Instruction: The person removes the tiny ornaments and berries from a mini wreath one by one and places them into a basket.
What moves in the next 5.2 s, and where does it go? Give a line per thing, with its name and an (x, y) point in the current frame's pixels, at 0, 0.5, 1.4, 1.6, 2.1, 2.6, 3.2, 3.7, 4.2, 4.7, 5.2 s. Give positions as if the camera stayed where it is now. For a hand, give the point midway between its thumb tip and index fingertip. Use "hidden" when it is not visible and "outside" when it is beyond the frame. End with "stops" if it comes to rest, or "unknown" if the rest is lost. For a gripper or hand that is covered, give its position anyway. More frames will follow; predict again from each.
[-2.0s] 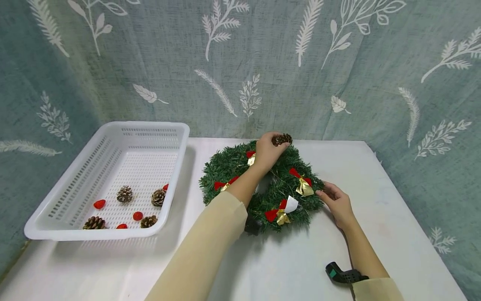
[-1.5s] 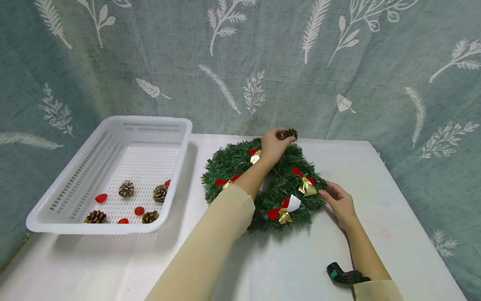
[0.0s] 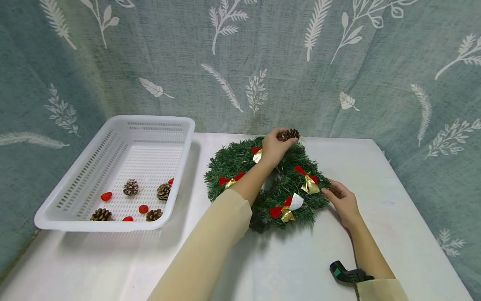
white-tipped pine cone: (289, 135) (277, 143) (271, 155) (271, 155) (267, 156) (254, 157) (237, 161) (222, 156) (209, 156) (188, 155) (160, 155)
left hand: (285, 134) (275, 142) (269, 153) (269, 153) (265, 154) (252, 156) (232, 160) (218, 156) (205, 156) (184, 155) (159, 153)

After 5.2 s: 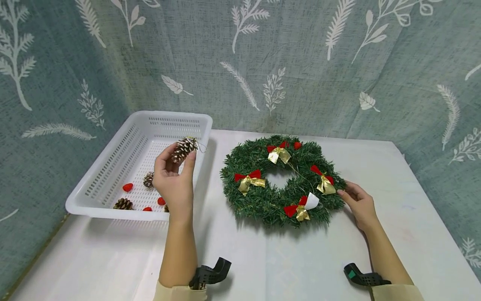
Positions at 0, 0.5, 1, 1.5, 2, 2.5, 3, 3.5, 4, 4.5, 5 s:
white-tipped pine cone: (184, 150) (147, 151) (137, 154) (144, 199) stops
left hand: (181, 148) (143, 149) (132, 152) (141, 153) (144, 150) (153, 147) (179, 146) (198, 147) (222, 144) (241, 130) (263, 123)

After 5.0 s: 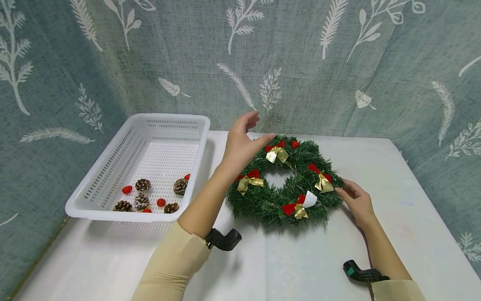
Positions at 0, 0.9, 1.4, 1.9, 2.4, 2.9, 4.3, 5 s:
small red berry ornament: (295, 145) (295, 145) (295, 145) (295, 145) (296, 145) (295, 145) (290, 138) (287, 138)
left hand: (260, 123) (287, 119) (290, 122) (292, 137) (292, 143) (292, 143) (287, 138) (283, 139)

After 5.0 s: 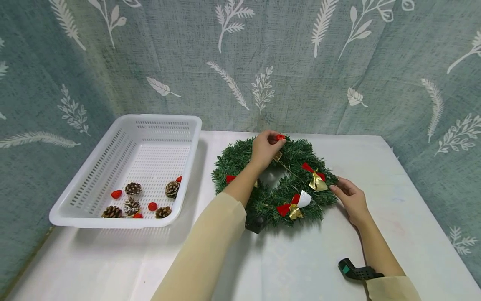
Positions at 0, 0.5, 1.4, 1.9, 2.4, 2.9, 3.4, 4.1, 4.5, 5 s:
small red berry ornament: (280, 138) (283, 143) (276, 154) (268, 158) (262, 165) (256, 170) (250, 170) (225, 164) (209, 160) (188, 156)
left hand: (276, 138) (280, 144) (272, 155) (264, 159) (258, 166) (253, 172) (248, 171) (222, 165) (206, 161) (185, 158)

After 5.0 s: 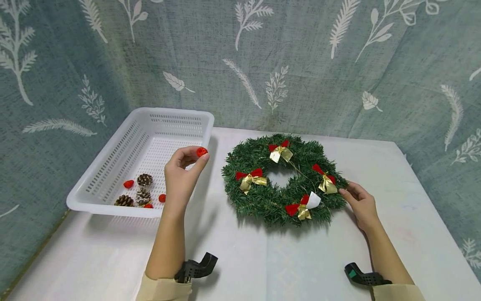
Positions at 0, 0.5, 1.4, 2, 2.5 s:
small red berry ornament: (201, 151) (181, 151) (154, 155) (154, 157) (156, 196)
left hand: (199, 153) (178, 152) (153, 155) (150, 156) (151, 148)

